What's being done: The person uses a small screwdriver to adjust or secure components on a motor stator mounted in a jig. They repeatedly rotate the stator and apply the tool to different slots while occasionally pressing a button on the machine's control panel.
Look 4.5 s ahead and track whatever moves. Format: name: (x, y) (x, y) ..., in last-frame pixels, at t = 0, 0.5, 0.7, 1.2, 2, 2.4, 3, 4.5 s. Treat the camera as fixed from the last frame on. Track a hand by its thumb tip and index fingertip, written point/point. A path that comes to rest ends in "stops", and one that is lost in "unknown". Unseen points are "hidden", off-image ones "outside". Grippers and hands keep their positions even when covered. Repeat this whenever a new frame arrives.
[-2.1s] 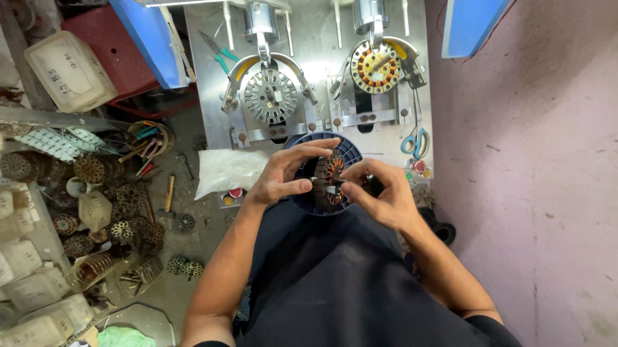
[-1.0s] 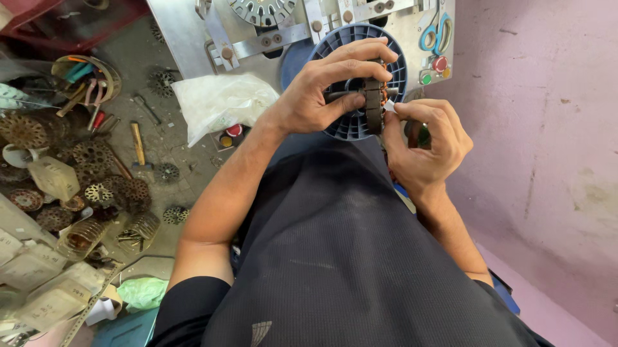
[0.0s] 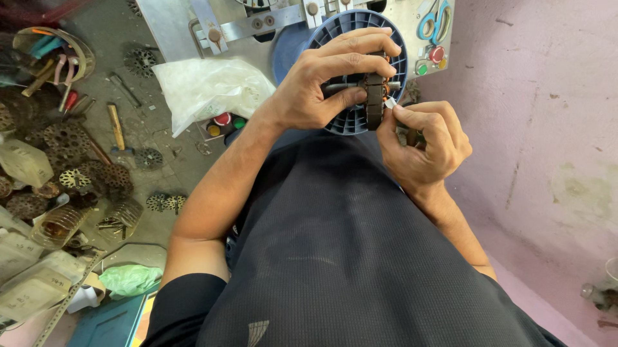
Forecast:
small green screwdriver: (412, 138) (410, 126) (405, 123) (435, 91) (438, 97) (439, 95) (434, 82) (444, 96)
left hand: (371, 98)/(389, 74) (367, 98)/(386, 73) (367, 97)/(386, 73) (362, 106)/(388, 69) (367, 111)/(391, 69) (364, 110)/(390, 71) (366, 108)/(390, 70) (362, 102)/(381, 75)
right hand: (386, 105)/(402, 115) (393, 102)/(394, 101) (387, 105)/(389, 102) (396, 103)/(400, 92) (391, 101)/(401, 97) (388, 98)/(401, 95) (392, 96)/(401, 82) (405, 100)/(469, 82)

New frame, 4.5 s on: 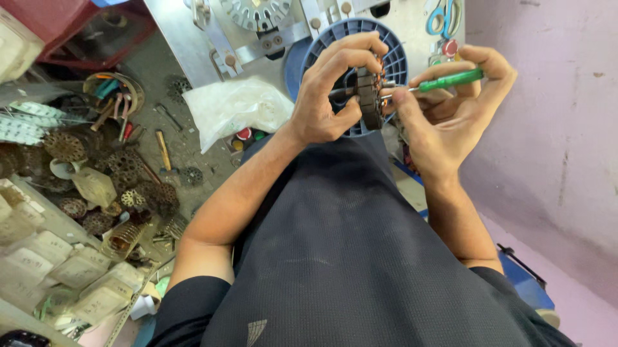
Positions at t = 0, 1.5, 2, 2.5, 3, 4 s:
small green screwdriver: (439, 83) (481, 85) (446, 111) (401, 141) (404, 129) (425, 69)
left hand: (358, 99)/(369, 70) (355, 93)/(376, 56) (381, 136)/(375, 64) (362, 111)/(378, 75) (363, 108)/(378, 70) (361, 102)/(377, 70)
right hand: (400, 92)/(462, 65) (451, 82)/(530, 48) (420, 107)/(494, 89) (386, 128)/(415, 152) (387, 113)/(412, 136) (397, 76)/(430, 59)

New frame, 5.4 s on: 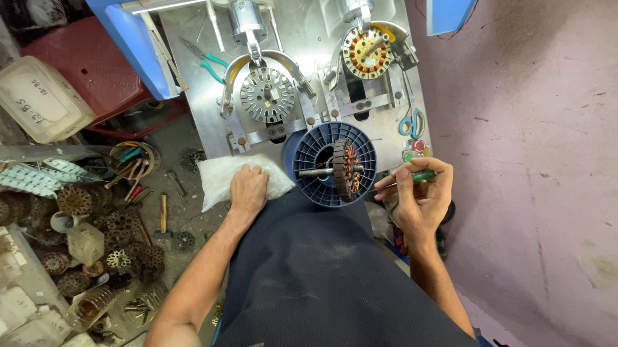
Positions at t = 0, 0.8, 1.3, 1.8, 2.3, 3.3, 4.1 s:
small green screwdriver: (413, 178) (411, 187) (415, 184) (428, 164) (403, 134) (367, 101) (365, 100)
left hand: (263, 182)/(263, 181) (264, 187)/(265, 184) (265, 185)/(264, 181) (270, 185)/(271, 178) (276, 190)/(275, 188) (284, 219)/(282, 218) (286, 217)/(285, 216)
right hand: (403, 169)/(414, 162) (404, 178)/(412, 171) (416, 171)/(410, 163) (414, 155)/(405, 147) (388, 128)/(397, 106) (354, 94)/(385, 70) (351, 90)/(391, 72)

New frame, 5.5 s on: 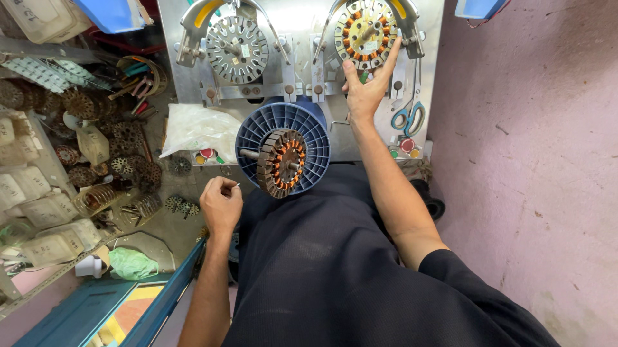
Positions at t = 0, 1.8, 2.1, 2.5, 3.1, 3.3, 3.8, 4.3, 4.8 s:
copper-wound motor stator with shaft: (281, 162) (281, 162) (281, 162) (281, 162) (281, 162) (281, 162) (281, 162) (281, 162) (273, 173)
small green screwdriver: (363, 77) hidden hidden hidden (240, 253) (249, 250) (235, 251) (241, 240) (254, 227)
small white insulation strip: (236, 185) (194, 185) (206, 175) (236, 194) (219, 226) (223, 223) (213, 210) (228, 197) (247, 183)
left hand: (234, 186)/(233, 184) (191, 190)/(190, 187) (199, 180)/(189, 178) (230, 194)/(217, 192) (214, 222)/(204, 224) (212, 225)/(202, 220) (206, 210)/(196, 204) (220, 192)/(213, 185) (240, 182)/(239, 160)

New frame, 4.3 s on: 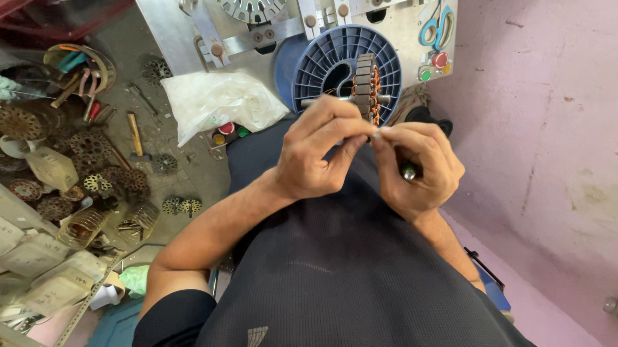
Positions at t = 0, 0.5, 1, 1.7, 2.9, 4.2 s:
copper-wound motor stator with shaft: (367, 92) (367, 109) (366, 109) (365, 108) (364, 106) (387, 103)
small green screwdriver: (408, 171) (409, 155) (396, 146) (423, 96) (437, 111) (424, 105)
small white insulation strip: (376, 133) (378, 116) (371, 113) hidden hidden hidden
left hand: (360, 133)/(366, 121) (358, 121)/(380, 87) (354, 116)/(372, 88) (350, 122)/(371, 83) (353, 143)/(364, 68) (395, 145)/(391, 43)
right hand: (375, 133)/(387, 129) (380, 118)/(391, 116) (379, 121)/(379, 116) (375, 112)/(382, 99) (405, 108)/(467, 88) (399, 106)/(438, 77)

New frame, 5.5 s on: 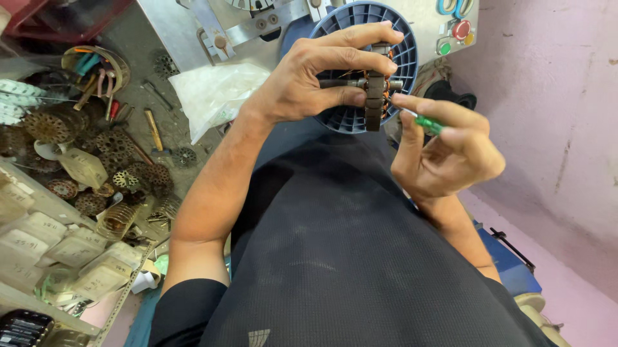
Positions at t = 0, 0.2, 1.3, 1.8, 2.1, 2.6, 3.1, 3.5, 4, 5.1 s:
small green screwdriver: (425, 122) (452, 101) outside outside (460, 296) (389, 173) (408, 186) (429, 165) (424, 147) (456, 93)
small white insulation strip: hidden hidden hidden hidden hidden (328, 150) (364, 165) (393, 126) (391, 104) (390, 98)
left hand: (366, 102)/(385, 69) (364, 100)/(385, 67) (262, 98)/(260, 98) (255, 103)/(252, 101) (242, 109)/(244, 106) (317, 149)/(309, 140) (353, 163)/(356, 162) (367, 135)/(366, 119) (366, 110)/(393, 76) (364, 106)/(391, 66)
right hand: (404, 113)/(451, 131) (420, 94)/(482, 88) (585, 266)/outside outside (387, 207)/(355, 157) (333, 153)/(338, 141) (371, 153)/(376, 155) (398, 128)/(402, 125) (391, 109)/(404, 106) (401, 103)/(402, 88)

